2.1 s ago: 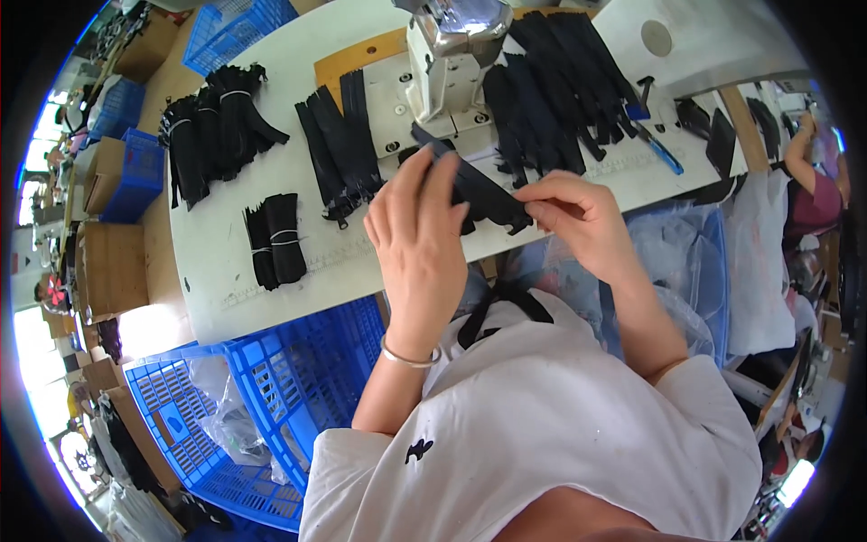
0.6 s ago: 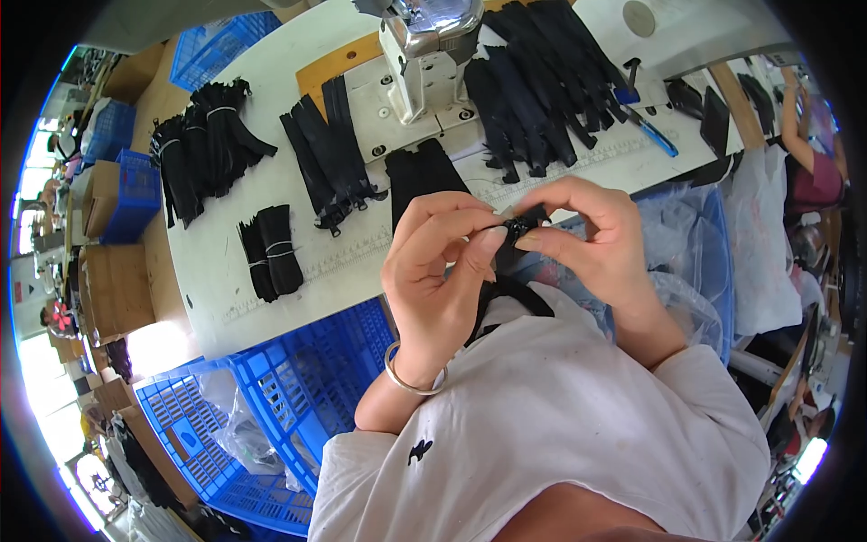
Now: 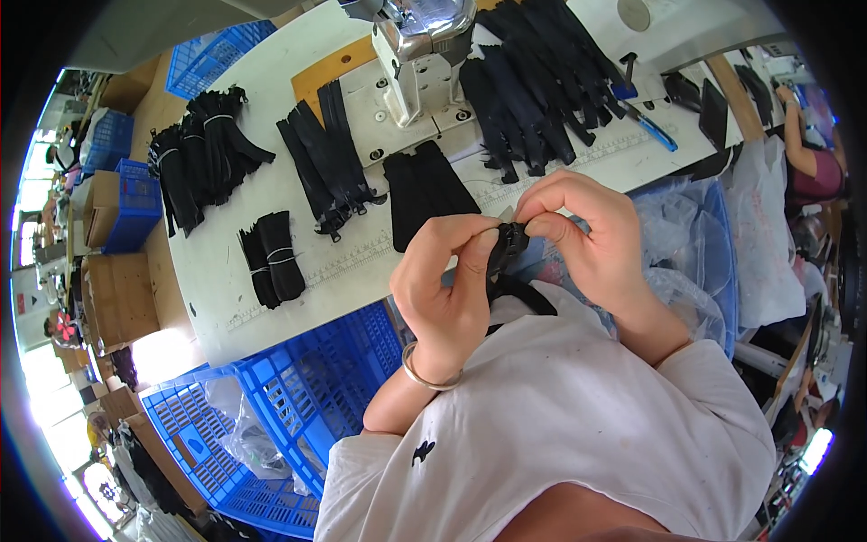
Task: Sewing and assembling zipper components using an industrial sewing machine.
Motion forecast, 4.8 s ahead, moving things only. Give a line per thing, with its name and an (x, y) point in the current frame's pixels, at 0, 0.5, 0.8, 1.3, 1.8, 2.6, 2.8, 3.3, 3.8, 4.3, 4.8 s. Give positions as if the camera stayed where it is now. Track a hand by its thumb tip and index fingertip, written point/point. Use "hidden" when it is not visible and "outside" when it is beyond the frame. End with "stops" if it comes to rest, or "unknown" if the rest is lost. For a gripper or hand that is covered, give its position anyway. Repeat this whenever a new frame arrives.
black zipper: (507, 247) (532, 277) (527, 259) (529, 193) (488, 188) (419, 175) (426, 172) (424, 173) (414, 119) (415, 105) (424, 83)
black fabric strip: (402, 198) (402, 198) (402, 198) (402, 198) (392, 205) (367, 206) (394, 191) (404, 186) hidden hidden hidden
left hand: (487, 231)/(486, 228) (517, 272)/(513, 269) (493, 241)/(486, 239) (439, 218)/(405, 217) (435, 219)/(409, 219) (420, 197)/(436, 201) (449, 196)/(455, 208) (449, 193)/(449, 213) (425, 137)/(434, 149) (411, 100)/(420, 124) (404, 46)/(408, 76)
right hand: (526, 218)/(531, 209) (551, 295)/(539, 246) (569, 259)/(556, 231) (578, 223)/(575, 218) (535, 229)/(533, 221) (468, 212)/(472, 209) (475, 208)/(478, 201) (471, 207)/(478, 217) (477, 196)/(485, 196) (474, 185)/(486, 187) (463, 141)/(476, 150)

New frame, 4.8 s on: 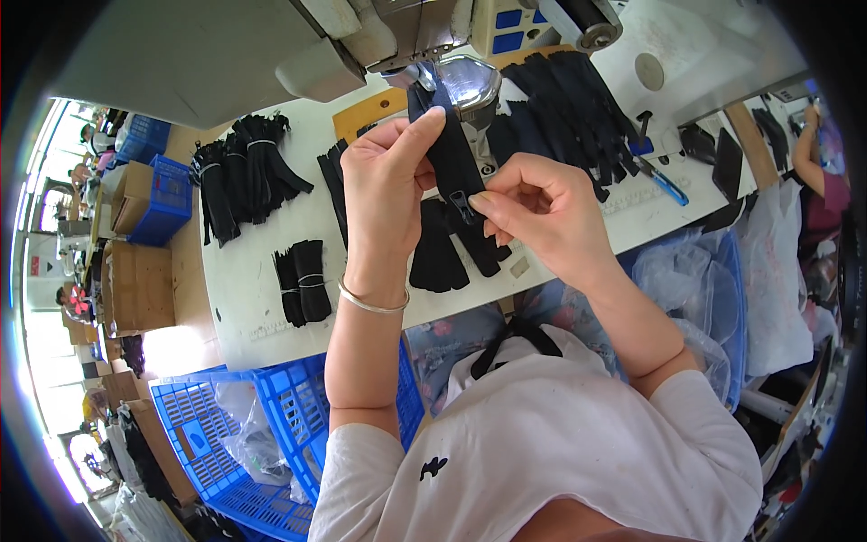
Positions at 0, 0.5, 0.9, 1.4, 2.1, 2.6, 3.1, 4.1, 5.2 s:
black zipper: (448, 146) (439, 136) (433, 138) (427, 104) (414, 96) (350, 187) (353, 195) stops
black zipper: hidden hidden hidden hidden hidden (569, 154) (618, 140) (470, 221) (428, 214)
black fabric strip: hidden hidden hidden hidden (424, 245) (424, 245) (424, 245) (430, 237) (421, 221)
left hand: (432, 111)/(435, 139) (445, 147)/(447, 174) (442, 172)/(446, 177) (418, 105)/(417, 115) (388, 91)/(389, 92) (364, 216)/(354, 219) (566, 231)/(579, 200) (447, 264)/(421, 259) (452, 244)/(459, 267)
right hand: (478, 203)/(489, 210) (475, 196)/(486, 204) (471, 179)/(481, 188) (469, 141)/(484, 153) (570, 186)/(572, 180) (589, 157)/(587, 143) (609, 181)/(612, 147) (507, 266)/(503, 256) (474, 254)/(481, 253)

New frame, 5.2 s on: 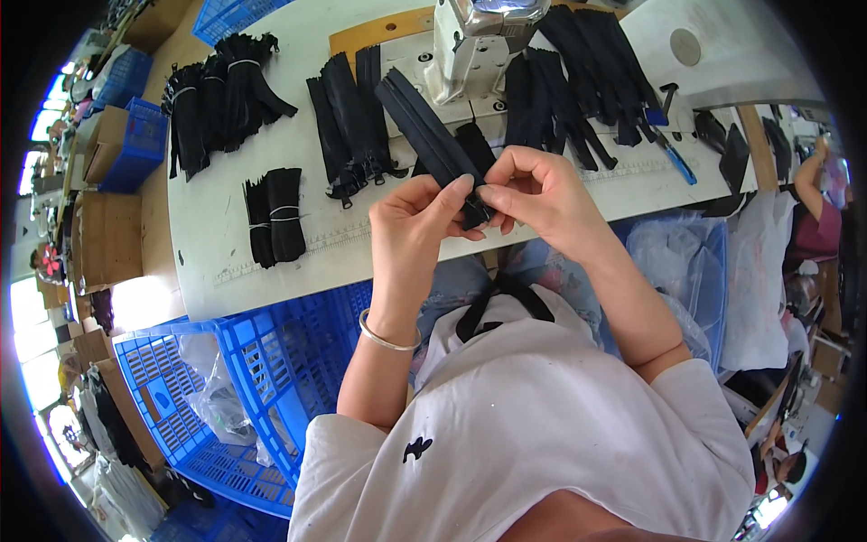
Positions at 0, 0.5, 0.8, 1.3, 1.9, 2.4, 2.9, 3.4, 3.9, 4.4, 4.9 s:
black zipper: (433, 142) (426, 133) (429, 128) (430, 86) (467, 70) (468, 64) (467, 54) (464, 20) (437, 13) (331, 104) (332, 100)
left hand: (460, 179)/(463, 207) (471, 178)/(470, 197) (471, 177)/(470, 191) (460, 104)/(468, 121) (473, 54)/(485, 75) (471, 32)/(464, 63) (462, 81)/(470, 94) (447, 12)/(448, 26) outside/(425, 0) (335, 123)/(319, 126) (506, 209)/(502, 216)
right hand: (484, 193)/(491, 193) (497, 184)/(496, 182) (494, 191)/(496, 203) (505, 177)/(512, 186) (508, 155)/(516, 171) (503, 125)/(507, 140) (498, 103)/(497, 118) (495, 39)/(499, 62) (584, 175)/(578, 184) (610, 148)/(613, 146) (673, 172)/(680, 165)

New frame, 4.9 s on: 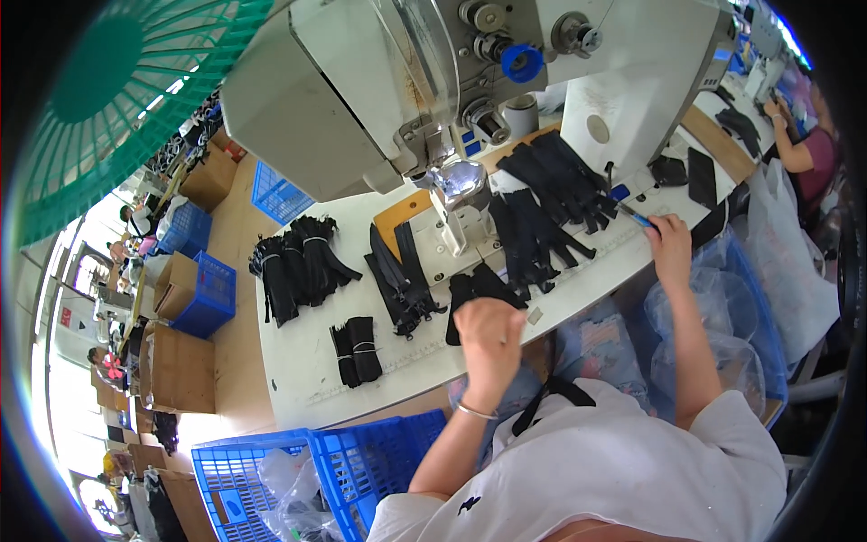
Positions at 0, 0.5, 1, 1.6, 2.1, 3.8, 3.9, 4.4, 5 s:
blue-handled thread snips: (639, 220) (655, 217) (557, 201) (501, 207) (499, 191) (577, 185) (615, 186) hidden outside
left hand: (516, 314)/(515, 319) (470, 287)/(477, 283) (430, 166)/(407, 152) (391, 223)/(412, 222) (385, 222)/(427, 232) (387, 219)/(429, 229) (380, 231)/(413, 240) stops
right hand: (654, 230)/(657, 219) (644, 234)/(649, 216) (536, 210)/(550, 197) (485, 184)/(489, 204) (470, 165)/(472, 188) (533, 184)/(531, 186) (573, 184)/(569, 171) outside outside

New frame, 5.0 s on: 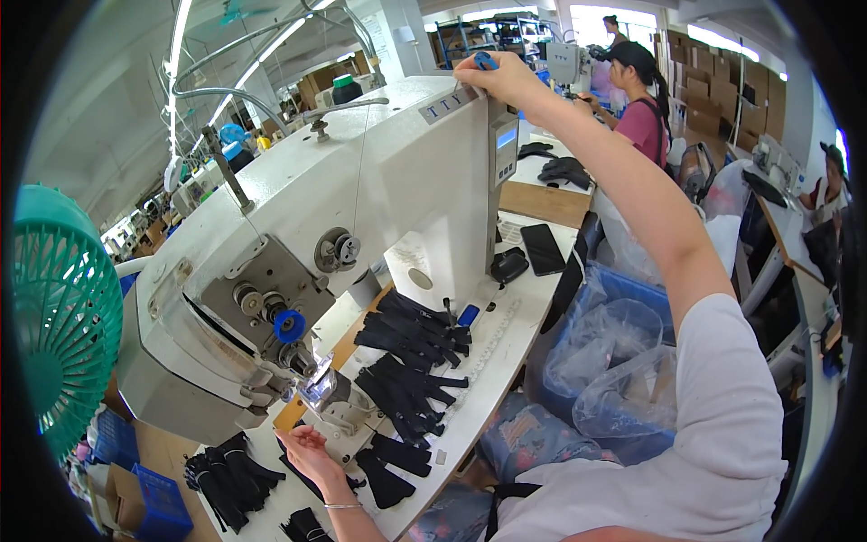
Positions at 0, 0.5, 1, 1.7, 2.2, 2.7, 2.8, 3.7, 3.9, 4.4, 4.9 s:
blue-handled thread snips: (485, 62) (473, 57) (489, 300) (442, 341) (426, 356) (361, 349) (348, 352) (339, 363) stops
small metal bobbin: hidden hidden (448, 350) (424, 393) (411, 400) (335, 374) (321, 377) (308, 376) hidden hidden hidden
left hand: (274, 432)/(306, 433) (277, 430)/(307, 433) (399, 399)/(401, 393) (424, 401)/(430, 393) (416, 408)/(421, 400) (344, 408)/(349, 401) (320, 414)/(330, 404) stops
right hand: (458, 75)/(458, 75) (451, 73)/(455, 73) (448, 333)/(452, 327) (407, 382)/(413, 372) (396, 391)/(402, 382) (336, 384)/(343, 377) (324, 375)/(330, 369) (308, 373)/(314, 364) (309, 373)/(317, 367) (309, 367)/(317, 360) (310, 370)/(314, 357)

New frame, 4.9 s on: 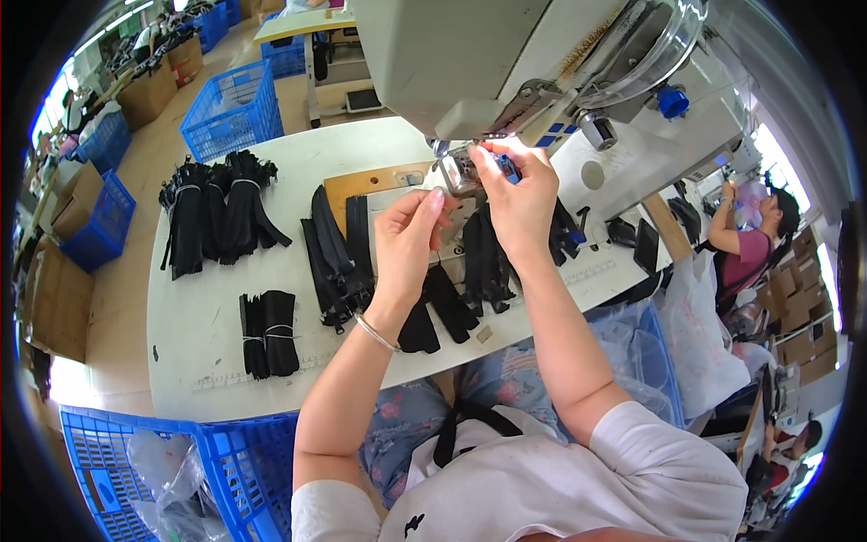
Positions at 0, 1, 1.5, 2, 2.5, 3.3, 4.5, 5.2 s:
blue-handled thread snips: (507, 167) (534, 192) (531, 162) (503, 167) (517, 158) (512, 154) (499, 154) (529, 196)
left hand: (438, 193)/(453, 207) (461, 179)/(455, 163) (457, 161)/(450, 155) (396, 172)/(399, 159) (414, 189)/(412, 172) (448, 183)/(444, 163) (467, 153)/(456, 156) (420, 266)/(412, 239)
right hand: (474, 152)/(487, 145) (514, 207)/(514, 184) (521, 161)/(528, 153) (476, 158)/(485, 145) (480, 151)/(492, 143) (469, 151)/(494, 166) (498, 161)/(511, 153) (519, 160)/(484, 160)

